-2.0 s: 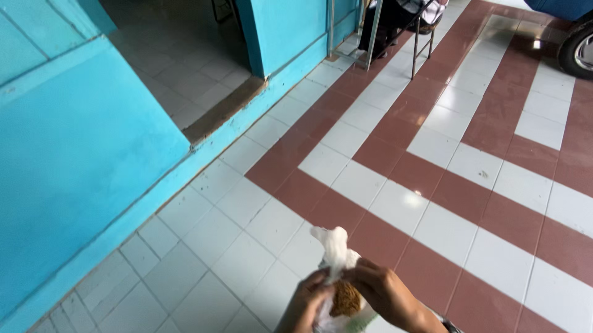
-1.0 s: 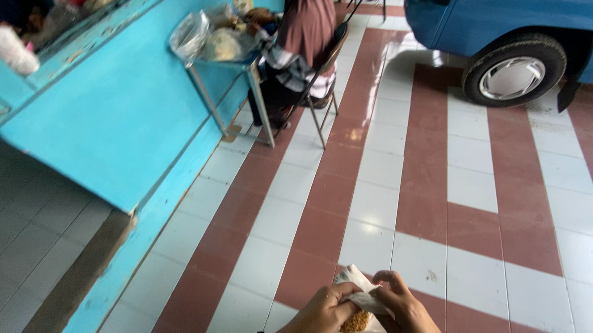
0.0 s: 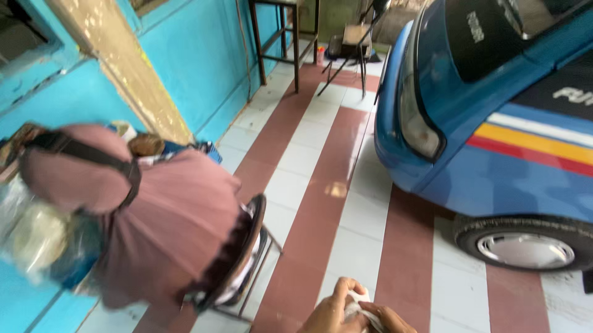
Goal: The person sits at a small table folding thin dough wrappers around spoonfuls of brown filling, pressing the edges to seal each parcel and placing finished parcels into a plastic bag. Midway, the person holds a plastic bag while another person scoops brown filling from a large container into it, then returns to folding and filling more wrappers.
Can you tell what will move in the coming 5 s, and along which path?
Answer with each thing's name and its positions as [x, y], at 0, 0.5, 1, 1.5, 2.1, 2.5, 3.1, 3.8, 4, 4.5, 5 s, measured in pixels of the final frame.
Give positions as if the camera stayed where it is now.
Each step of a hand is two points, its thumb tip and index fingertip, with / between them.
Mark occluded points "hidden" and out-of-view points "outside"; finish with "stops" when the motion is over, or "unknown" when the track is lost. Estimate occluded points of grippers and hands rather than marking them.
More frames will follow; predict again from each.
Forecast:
white plastic bag of brown filling: [359, 316] [360, 158] [334, 82] [326, 26] outside [276, 0] [274, 3] outside outside [273, 0] [276, 19]
left hand: [369, 315]/[360, 287] [354, 172]/[357, 166] [321, 87]/[332, 88] [315, 37]/[320, 37] outside [263, 14]/[265, 14] [280, 25]/[269, 20] outside outside [256, 9]/[252, 5] [254, 25]/[250, 26]
right hand: [368, 314]/[362, 301] [368, 170]/[363, 163] [354, 91]/[349, 92] [336, 30]/[330, 31] outside [264, 6]/[261, 7] [270, 12]/[264, 10] [272, 4]/[270, 3] [260, 3]/outside outside/[263, 0] [262, 19]/[261, 16]

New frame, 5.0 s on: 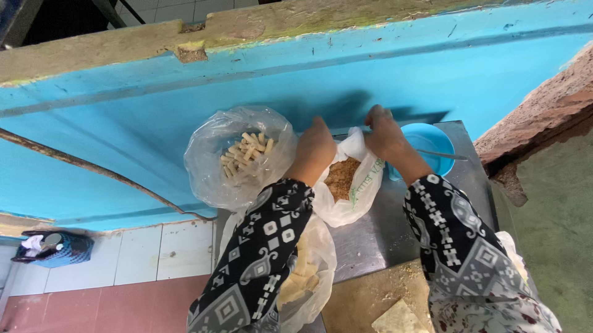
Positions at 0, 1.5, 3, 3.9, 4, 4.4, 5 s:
clear plastic bag of pale yellow paste: [511, 254] [511, 254] [511, 254] [461, 233] [455, 229] [445, 234] [451, 249]
thin dough wrapper: [398, 319] [398, 319] [377, 307] [373, 318] stops
left hand: [328, 132]/[324, 124] [283, 232]/[276, 222] [357, 292]/[352, 278] [353, 290]/[346, 263] [353, 283]/[347, 259] [341, 272]/[340, 257] [407, 273]/[413, 248]
right hand: [361, 131]/[370, 122] [400, 233]/[398, 224] [389, 236]/[385, 225] [421, 240]/[428, 238] [414, 233]/[417, 228] [389, 235]/[391, 229] [448, 292]/[437, 268]

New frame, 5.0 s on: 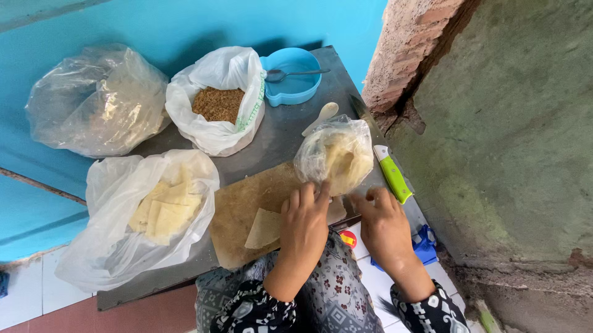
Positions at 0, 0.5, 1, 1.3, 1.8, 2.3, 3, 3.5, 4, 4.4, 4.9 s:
white plastic bag of brown filling: [218, 103] [218, 103] [218, 103] [218, 103] [218, 103] [218, 103] [218, 103] [218, 103] [229, 100] [229, 114] [233, 102]
thin dough wrapper: [264, 229] [264, 229] [264, 229] [264, 229] [269, 228] [285, 225] [276, 230] [274, 208] [267, 223] stops
left hand: [325, 203]/[326, 179] [325, 212]/[326, 185] [329, 215]/[331, 182] [277, 244]/[273, 227] [278, 247]/[275, 229] [306, 223]/[300, 213] [276, 228]/[267, 223] [279, 199]/[273, 198] [284, 222]/[278, 218] [261, 229]/[264, 219] [235, 103]/[219, 132]
right hand: [365, 212]/[351, 193] [355, 203]/[346, 182] [383, 197]/[368, 185] [323, 217]/[298, 200] [313, 210]/[295, 195] [359, 202]/[350, 167] [305, 215]/[308, 204] [312, 185]/[309, 158] [276, 126]/[248, 89] [276, 169]/[258, 129] [276, 107]/[291, 55]

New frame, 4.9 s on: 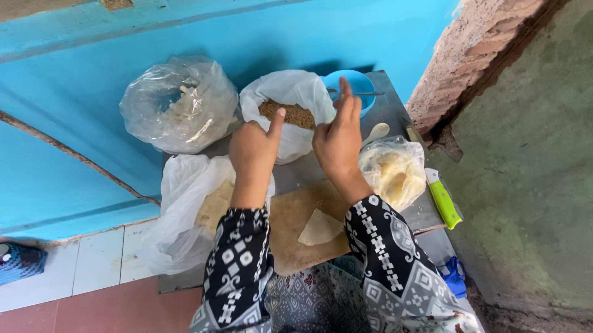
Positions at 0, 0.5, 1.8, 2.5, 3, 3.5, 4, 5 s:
white plastic bag of brown filling: [287, 114] [286, 118] [300, 131] [304, 134] stops
small white plastic spoon: [376, 133] [376, 133] [376, 133] hidden hidden hidden [325, 152] [340, 183]
left hand: [283, 115]/[263, 140] [248, 139]/[254, 134] [313, 175]/[317, 162] [315, 193]/[315, 188] [328, 190]/[317, 182] [324, 195]/[314, 184] [298, 222]/[289, 217] [312, 222]/[307, 221]
right hand: [321, 122]/[344, 76] [335, 129]/[355, 121] [341, 130]/[344, 125] [361, 113]/[366, 99] [368, 137]/[360, 134] [391, 105]/[389, 104] [338, 140]/[339, 140] [372, 171]/[364, 172]

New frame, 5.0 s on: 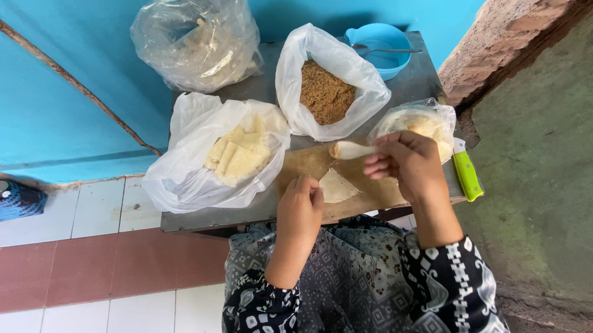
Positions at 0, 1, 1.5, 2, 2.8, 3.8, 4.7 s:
small white plastic spoon: [354, 150] [344, 196] [365, 165] [356, 163] stops
thin dough wrapper: [336, 187] [338, 185] [340, 185] [335, 184] [336, 187] [327, 175] [325, 180]
left hand: [318, 188]/[314, 187] [322, 188]/[319, 174] [329, 192]/[327, 175] [331, 196]/[329, 191] [335, 198]/[333, 187] [319, 185]/[314, 184] [316, 187]/[313, 183]
right hand: [388, 143]/[379, 143] [369, 237]/[357, 213] [371, 190]/[371, 185] [350, 191]/[356, 189] [343, 193]/[344, 177] [326, 184]/[330, 163] [325, 183]/[331, 169]

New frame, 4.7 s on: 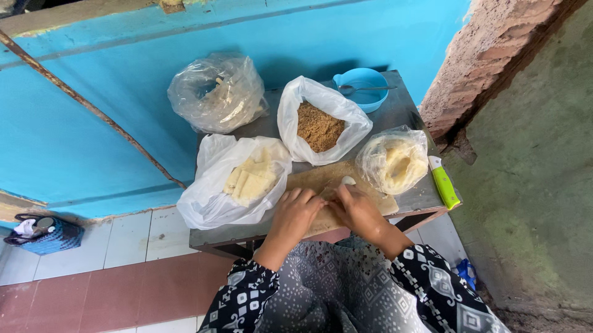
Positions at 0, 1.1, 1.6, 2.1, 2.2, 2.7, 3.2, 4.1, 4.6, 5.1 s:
thin dough wrapper: [327, 199] [325, 196] [326, 195] [326, 192] [327, 192] [322, 187] [329, 186] hidden hidden hidden
thin dough wrapper: hidden hidden hidden hidden hidden hidden hidden [269, 191] [299, 190] [325, 193]
left hand: [322, 208]/[319, 203] [318, 198]/[317, 196] [317, 198]/[320, 190] [317, 208]/[318, 194] [317, 208]/[319, 195] [316, 201]/[315, 181] [283, 174]/[276, 156] [256, 187]/[258, 178] [295, 181]/[303, 180] [321, 186]/[327, 187]
right hand: [330, 204]/[335, 190] [332, 195]/[338, 180] [332, 197]/[333, 185] [341, 199]/[330, 179] [340, 202]/[331, 176] [335, 203]/[328, 168] [336, 186]/[328, 157] [287, 192]/[259, 166] [309, 181]/[308, 146] [339, 185]/[349, 149]

